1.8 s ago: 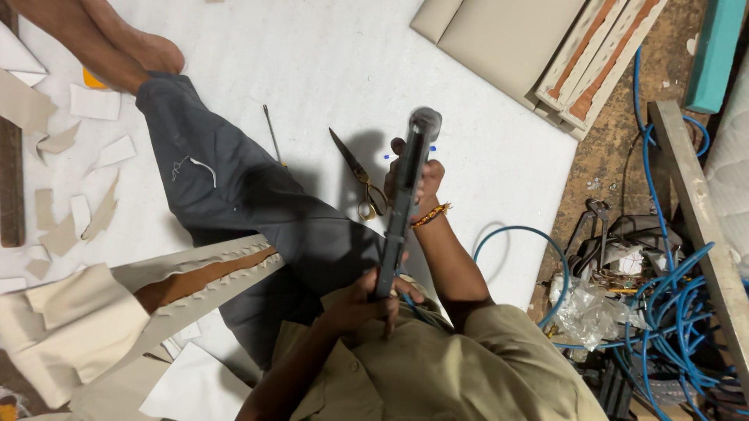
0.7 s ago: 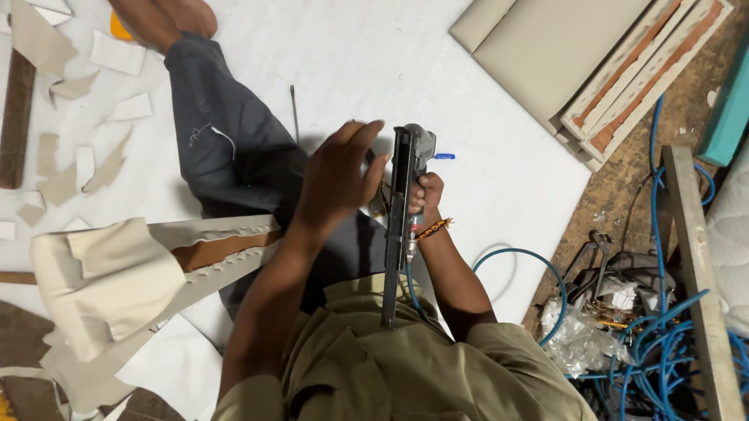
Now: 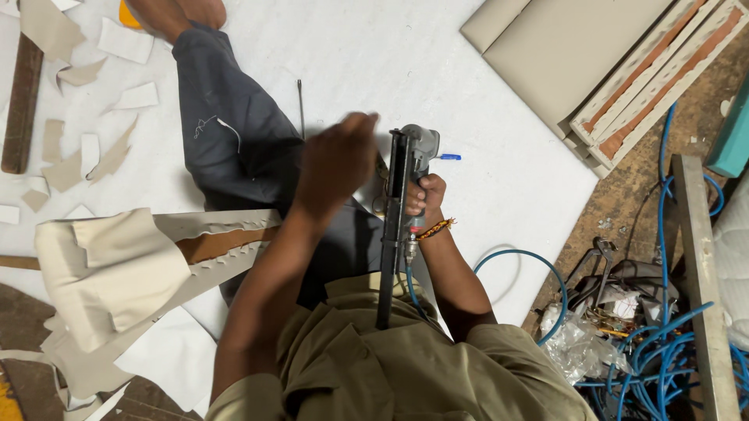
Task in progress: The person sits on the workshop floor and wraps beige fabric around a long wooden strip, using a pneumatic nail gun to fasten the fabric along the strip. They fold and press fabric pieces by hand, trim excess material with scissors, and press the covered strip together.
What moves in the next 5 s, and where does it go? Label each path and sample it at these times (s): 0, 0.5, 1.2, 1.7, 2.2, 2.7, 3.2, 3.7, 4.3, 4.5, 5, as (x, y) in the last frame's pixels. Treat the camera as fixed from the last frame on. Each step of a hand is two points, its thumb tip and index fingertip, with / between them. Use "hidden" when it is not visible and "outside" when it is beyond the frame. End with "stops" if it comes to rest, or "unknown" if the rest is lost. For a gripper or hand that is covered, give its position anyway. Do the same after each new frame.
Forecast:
grey pneumatic nail gun: (404, 182) (418, 188) (418, 186) (417, 190) (422, 194) (424, 193) (425, 190) (427, 167) (409, 168) (398, 169) (400, 162)
left hand: (368, 136)/(373, 117) (410, 179)/(397, 178) (417, 213)/(414, 168) (446, 243)/(438, 190) (431, 230)/(423, 194) (434, 225)/(415, 169) (425, 225)/(420, 186) (392, 271)/(408, 273) (327, 232)/(356, 222) (299, 220)/(337, 193) (329, 254)/(311, 232)
right hand: (425, 179)/(399, 169) (428, 187)/(403, 168) (422, 186)/(398, 168) (427, 185)/(403, 167) (427, 190)/(405, 174) (429, 191)/(407, 176) (431, 193)/(409, 179) (445, 170)/(421, 146) (430, 172)/(409, 153) (418, 179)/(396, 150) (430, 181)/(412, 162)

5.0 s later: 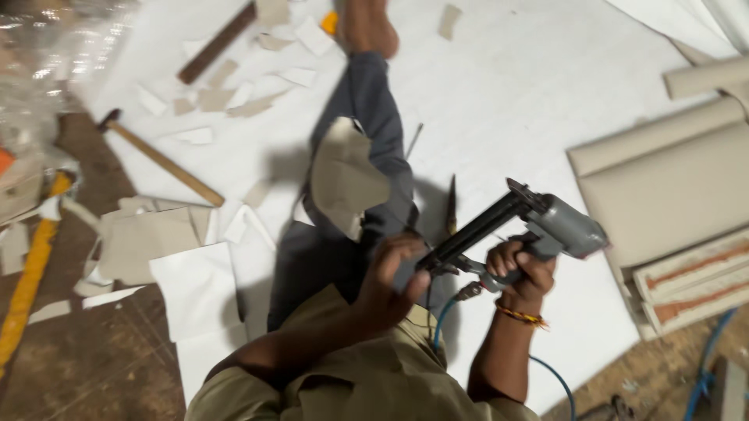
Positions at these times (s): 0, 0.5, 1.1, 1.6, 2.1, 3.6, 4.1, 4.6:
grey pneumatic nail gun: (515, 228) (499, 215) (469, 201) (407, 179) (400, 151) (563, 345) (552, 331) (537, 335)
wooden strip wrapped in beige fabric: (348, 181) (339, 180) (322, 163) (313, 160) (316, 171) hidden hidden hidden
left hand: (422, 270)/(417, 244) (383, 208)/(306, 164) (321, 184)/(331, 160) (315, 175)/(327, 156) (305, 156)/(324, 142) unknown
right hand: (525, 257)/(515, 234) (487, 248)/(492, 225) (460, 237)/(464, 210) (423, 223)/(422, 168) (423, 200)/(416, 176) (588, 355)/(568, 335) (569, 327)/(560, 327) (565, 329)/(555, 339)

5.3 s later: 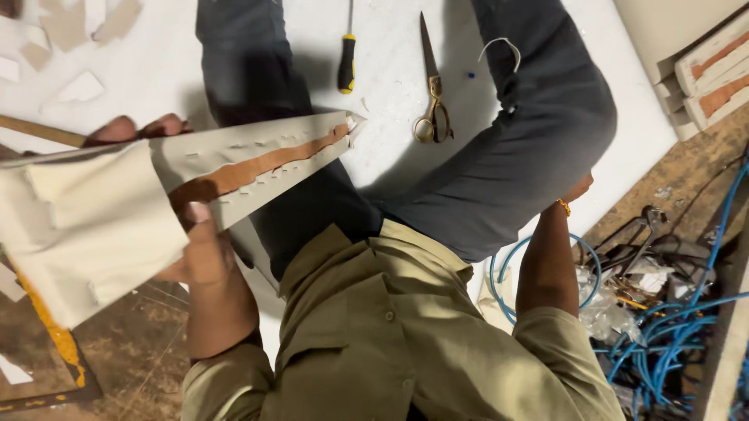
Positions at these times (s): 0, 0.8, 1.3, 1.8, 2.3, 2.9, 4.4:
grey pneumatic nail gun: (549, 159) (546, 152) (546, 157) (574, 203) (564, 205) (570, 183) (470, 102)
wooden strip wrapped in beige fabric: (187, 187) (233, 118) (247, 135) (269, 127) (277, 174) (548, 35) outside
left hand: (127, 215)/(105, 137) (191, 123)/(115, 86) (213, 139)/(126, 98) (236, 139)/(130, 95) (251, 139)/(131, 74) (502, 32)/outside (480, 148)/(479, 133)
right hand: (576, 140)/(562, 155) (554, 155)/(572, 158) (544, 166)/(570, 166) (572, 202)/(568, 193) (560, 201)/(558, 192) (560, 172)/(550, 164) (428, 49)/(440, 37)

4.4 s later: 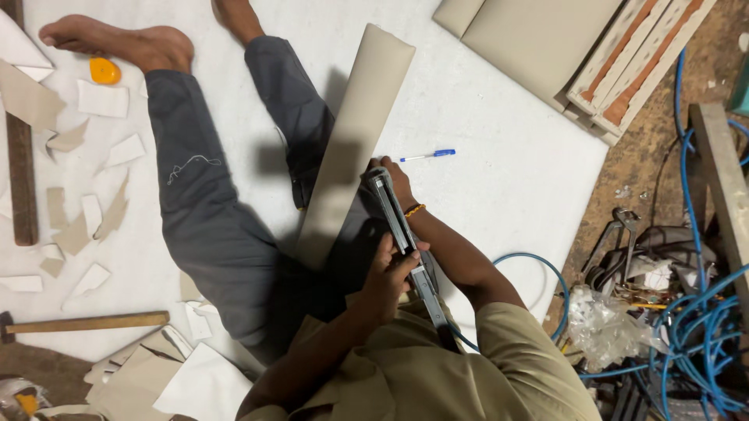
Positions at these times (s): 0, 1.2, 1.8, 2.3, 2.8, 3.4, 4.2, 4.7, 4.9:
grey pneumatic nail gun: (396, 220) (411, 229) (415, 232) (415, 236) (413, 236) (408, 235) (425, 206) (419, 227) (420, 227)
brass-handled scissors: hidden (495, 215) (458, 245) (456, 251) (455, 254) (499, 248) (495, 236) (498, 227) (498, 235)
left hand: (417, 255)/(413, 241) (436, 261)/(431, 248) (444, 268)/(436, 256) (445, 274)/(435, 263) (442, 278)/(429, 260) (436, 273)/(428, 261) (449, 234)/(441, 228) (430, 251)/(429, 247) (422, 255)/(426, 251)
right hand: (358, 176)/(365, 163) (500, 212)/(499, 217) (458, 240)/(469, 223) (450, 249)/(464, 216) (443, 252)/(460, 213) (487, 237)/(519, 216) (487, 217)/(496, 222) (490, 221)/(498, 223) (474, 215)/(473, 220)

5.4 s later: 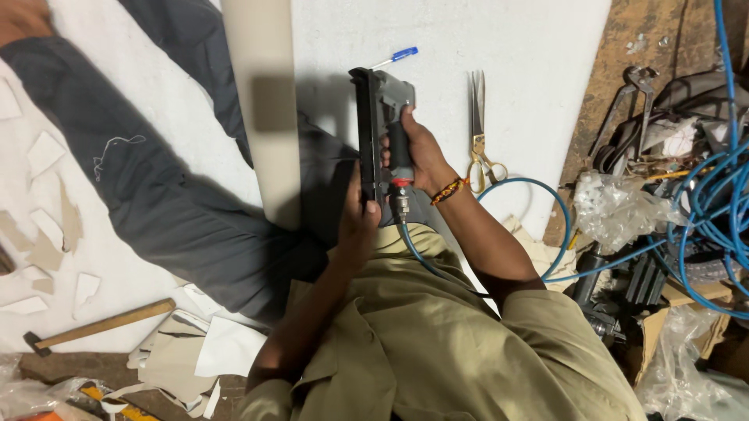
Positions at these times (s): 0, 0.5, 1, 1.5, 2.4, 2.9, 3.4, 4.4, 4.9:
grey pneumatic nail gun: (384, 129) (391, 122) (451, 98) (416, 97) (270, 172) (152, 245) (141, 219) (369, 73) (439, 120)
wooden strip wrapped in beige fabric: (267, 88) (267, 88) (267, 88) (159, 182) (95, 240) (106, 234) (114, 218) (76, 258) (67, 266)
left hand: (369, 199)/(370, 158) (363, 221)/(310, 153) (350, 81)/(272, 27) (164, 195)/outside (40, 269)/outside (95, 260)/(29, 258) (71, 223)/(19, 224) (14, 266)/outside (3, 306)/outside
right hand: (409, 107)/(389, 132) (415, 107)/(403, 120) (456, 95)/(467, 95) (413, 112)/(425, 101) (310, 200)/(292, 166) (234, 251)/(191, 219) (214, 228)/(198, 216) (390, 108)/(396, 55) (419, 133)/(433, 112)

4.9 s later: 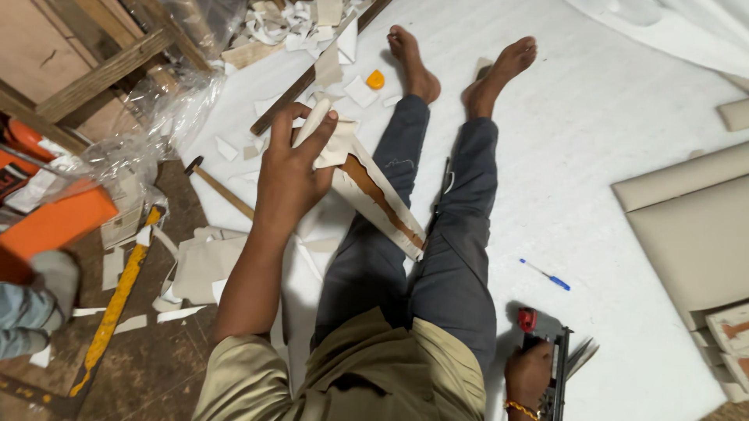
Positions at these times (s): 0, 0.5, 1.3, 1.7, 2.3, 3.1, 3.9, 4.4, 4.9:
grey pneumatic nail gun: (545, 351) (551, 335) (639, 340) (635, 353) stops
wooden strip wrapped in beige fabric: (363, 181) (318, 228) (407, 211) (444, 212) (453, 205) (454, 212) (454, 212) (435, 236) (429, 243)
brass-handled scissors: (573, 366) (573, 366) (573, 366) (561, 386) (546, 383) (516, 361) (503, 306) (511, 350) (492, 347)
left hand: (331, 163)/(331, 120) (262, 218)/(249, 192) (336, 301)/(338, 286) (397, 303)/(393, 282) (416, 281)/(420, 261) (536, 294)/(541, 290) (512, 295)/(514, 302) (407, 314)/(414, 289) (423, 304)/(426, 299)
right hand: (516, 343)/(540, 343) (524, 345)/(542, 338) (630, 369)/(638, 372) (519, 410)/(541, 406) (523, 398)/(546, 407) (496, 376)/(514, 383) (515, 369)/(506, 346) (503, 398)/(529, 404) (504, 391)/(537, 385)

